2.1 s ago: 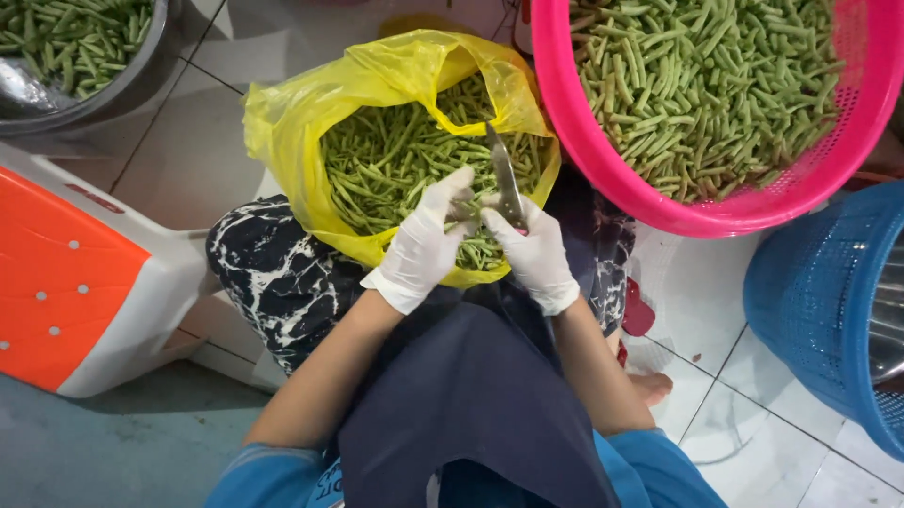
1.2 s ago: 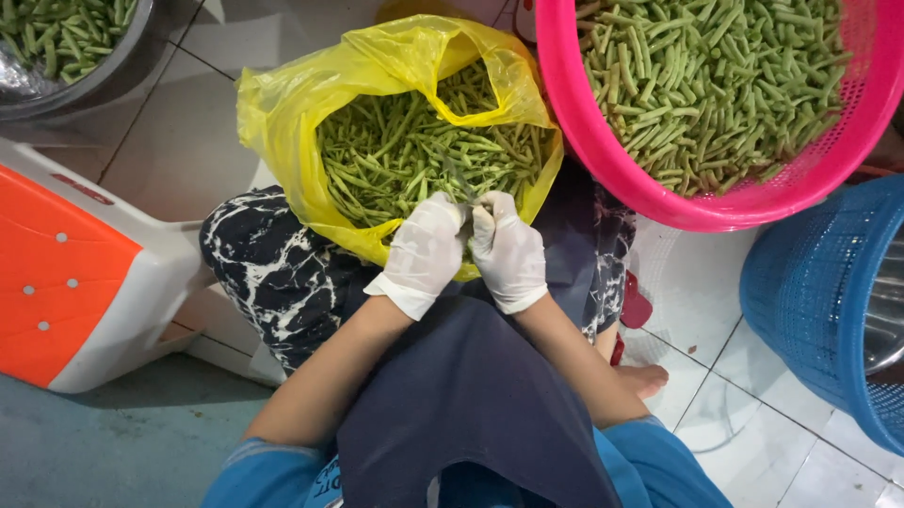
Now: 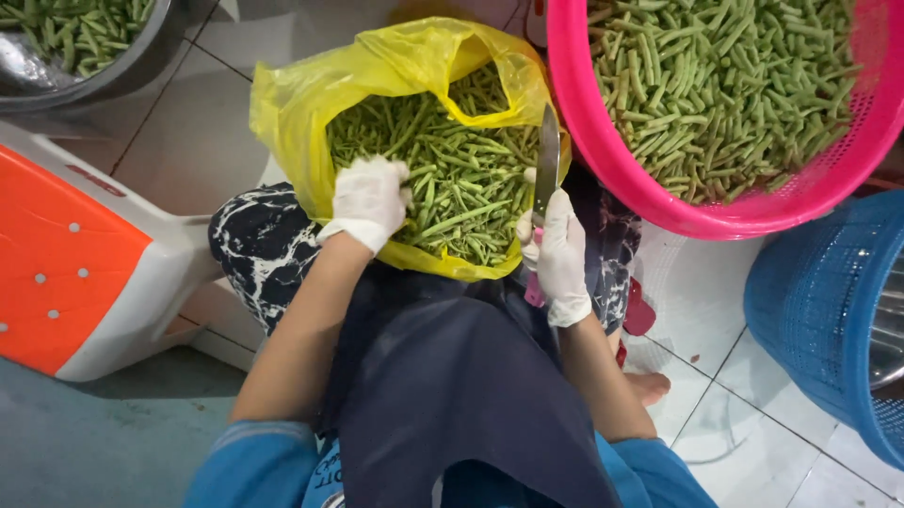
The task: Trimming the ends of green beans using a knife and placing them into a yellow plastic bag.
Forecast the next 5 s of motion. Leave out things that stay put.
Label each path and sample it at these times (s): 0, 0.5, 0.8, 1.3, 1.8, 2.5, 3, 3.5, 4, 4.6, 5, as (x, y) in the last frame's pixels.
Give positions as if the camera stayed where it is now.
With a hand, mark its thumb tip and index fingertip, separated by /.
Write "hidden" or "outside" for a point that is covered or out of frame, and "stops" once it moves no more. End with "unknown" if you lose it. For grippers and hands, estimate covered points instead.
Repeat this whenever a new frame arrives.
knife with pink handle: (544, 195) (517, 182) (532, 184) (501, 222) (514, 205) (484, 215) (665, 124) (539, 171) (535, 176) (529, 182) (496, 183)
green bean: hidden (399, 174) (475, 211) (474, 220) (480, 215) (481, 224) (469, 222) (484, 214) (478, 222) (472, 210) (428, 193)
left hand: (401, 187)/(400, 183) (411, 188)/(406, 164) (472, 229)/(467, 197) (476, 217)/(473, 201) (481, 225)/(482, 208) (480, 216)/(483, 226) (464, 210)/(488, 189) (482, 228)/(487, 228) (478, 230)/(481, 220) (467, 224)/(477, 200) (447, 196)/(437, 184)
right hand: (561, 188)/(514, 203) (502, 198)/(496, 185) (488, 195)/(496, 192) (515, 217)/(502, 174) (539, 203)/(492, 183) (498, 234)/(488, 191) (633, 150)/(672, 123) (502, 188)/(508, 183) (495, 210)/(475, 197) (546, 179)/(496, 174) (512, 187)/(486, 169)

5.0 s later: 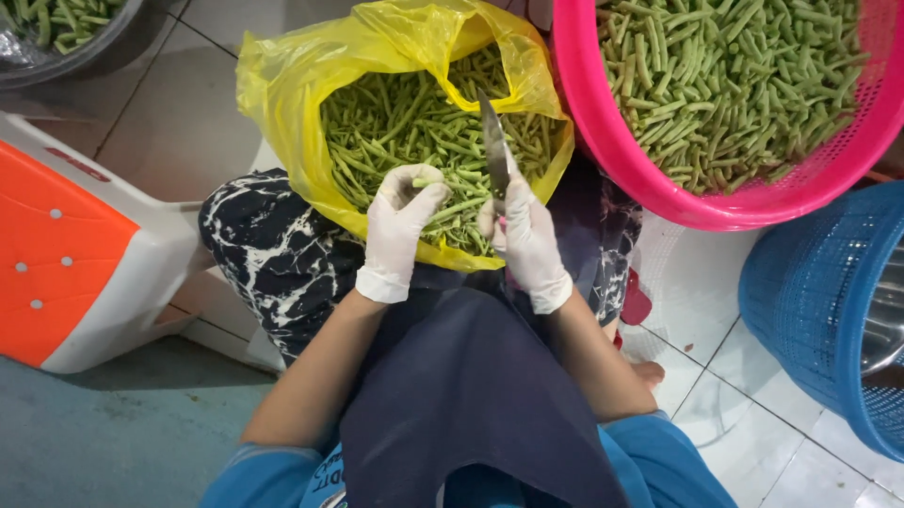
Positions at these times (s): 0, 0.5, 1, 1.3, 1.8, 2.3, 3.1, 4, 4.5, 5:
knife with pink handle: (499, 172) (492, 176) (520, 156) (614, 159) (483, 183) (611, 162) (490, 177) (480, 210) (518, 183) (485, 207)
green bean: (428, 182) (464, 223) (439, 196) hidden hidden hidden hidden hidden hidden hidden
long green bean: hidden hidden hidden hidden (453, 209) (504, 158) (472, 206) (474, 211) (486, 216) (475, 219)
left hand: (448, 185)/(437, 173) (479, 219)/(469, 207) (448, 197)/(444, 191) (459, 188)/(470, 184) (427, 194)/(424, 175) (426, 193)/(396, 171) (468, 217)/(469, 206) (471, 214)/(475, 206) (475, 224)/(471, 160) (473, 229)/(480, 221)
right hand: (516, 177)/(488, 157) (511, 182)/(472, 201) (506, 172)/(487, 183) (561, 161)/(590, 141) (488, 204)/(497, 190) (551, 174)/(560, 168) (499, 188)/(483, 184) (487, 202)/(477, 189) (490, 193)/(508, 175) (492, 220)/(481, 199)

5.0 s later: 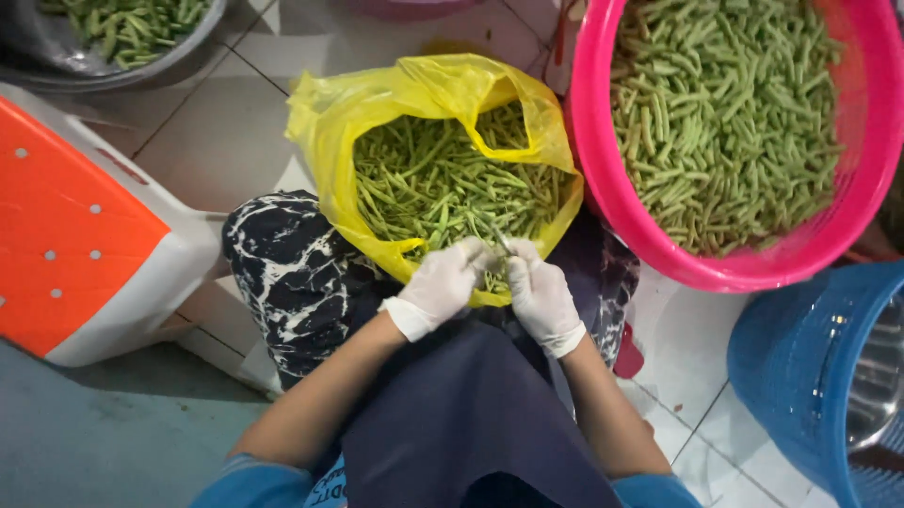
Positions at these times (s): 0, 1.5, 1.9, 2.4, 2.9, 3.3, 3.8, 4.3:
knife with pink handle: (503, 244) (508, 222) (518, 217) (510, 218) (549, 214) (534, 229) (674, 173) (567, 211)
long green bean: (492, 254) (464, 219) (474, 219) (498, 222) (503, 241) (492, 246) (508, 236) (507, 241)
left hand: (489, 263)/(494, 257) (479, 228)/(468, 213) (492, 224)/(485, 210) (501, 227)/(502, 217) (506, 252)/(506, 199) (496, 249)/(493, 241) (515, 246)/(522, 188) (513, 242)/(516, 243)
right hand: (509, 256)/(500, 237) (471, 240)/(486, 210) (479, 226)/(490, 217) (512, 226)/(509, 195) (522, 220)/(522, 219) (545, 245)/(547, 196) (639, 196)/(686, 155) (560, 234)/(578, 184)

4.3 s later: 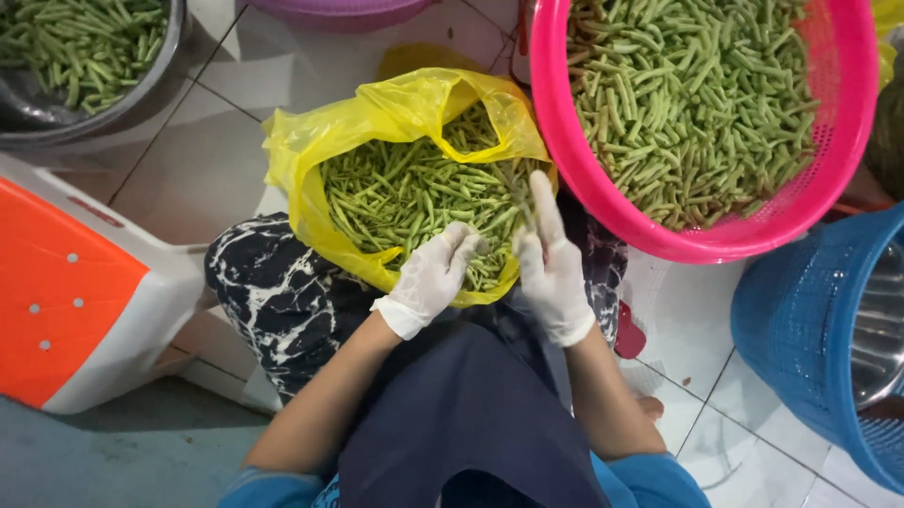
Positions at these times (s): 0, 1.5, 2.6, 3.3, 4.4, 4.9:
knife with pink handle: (525, 206) (468, 211) (478, 210) (490, 229) (501, 198) (639, 177)
green bean: hidden hidden (452, 230) (430, 219) hidden hidden
left hand: (482, 241)/(488, 242) (429, 207)/(398, 204) (442, 238)/(448, 224) (426, 216)/(451, 230) (469, 238)/(464, 238) (408, 150)/(400, 140)
right hand: (521, 230)/(534, 177) (441, 232)/(457, 195) (490, 225)/(463, 215) (508, 211)/(464, 244) (509, 210)/(497, 204) (660, 188)/(663, 152)

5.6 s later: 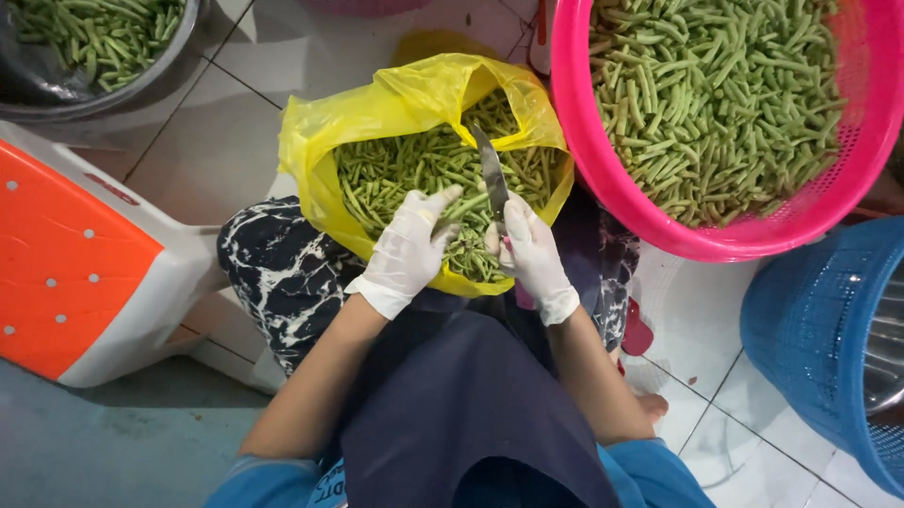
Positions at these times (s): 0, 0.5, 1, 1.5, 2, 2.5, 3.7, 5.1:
knife with pink handle: (497, 198) (500, 207) (506, 211) (569, 190) (648, 165) (534, 243) (622, 168) (508, 211)
green bean: (463, 206) (477, 218) (463, 223) (488, 215) (487, 242) (485, 223) hidden hidden
left hand: (461, 227)/(461, 193) (463, 236)/(480, 207) (462, 236)/(446, 169) (482, 235)/(479, 230) (488, 251)/(470, 184) (482, 240)/(479, 241) (396, 170)/(392, 167) (479, 250)/(472, 235)
right hand: (510, 206)/(494, 184) (516, 221)/(495, 202) (512, 212)/(505, 187) (514, 235)/(530, 175) (612, 183)/(660, 151) (511, 234)/(527, 181) (617, 197)/(617, 180) (482, 226)/(483, 214)

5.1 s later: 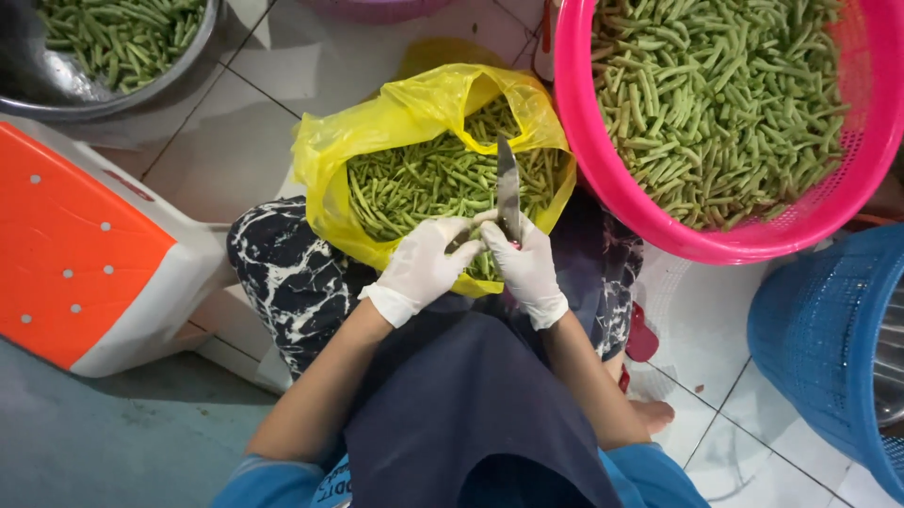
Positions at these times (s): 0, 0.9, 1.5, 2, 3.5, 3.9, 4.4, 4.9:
knife with pink handle: (510, 206) (520, 229) (550, 232) (492, 243) (476, 251) (648, 204) (607, 213) (557, 204)
green bean: (472, 229) (490, 236) (433, 232) (464, 260) (450, 246) hidden hidden hidden
left hand: (481, 243)/(475, 230) (503, 259)/(501, 250) (432, 231)/(430, 218) (481, 264)/(475, 252) (447, 242)/(440, 221) (424, 201)/(428, 199) (446, 156)/(437, 163) (466, 200)/(465, 195)
right hand: (485, 221)/(486, 210) (536, 235)/(501, 238) (565, 253)/(563, 215) (507, 256)/(502, 227) (443, 268)/(463, 240) (590, 211)/(607, 194) (577, 221)/(571, 217) (538, 215)/(530, 210)

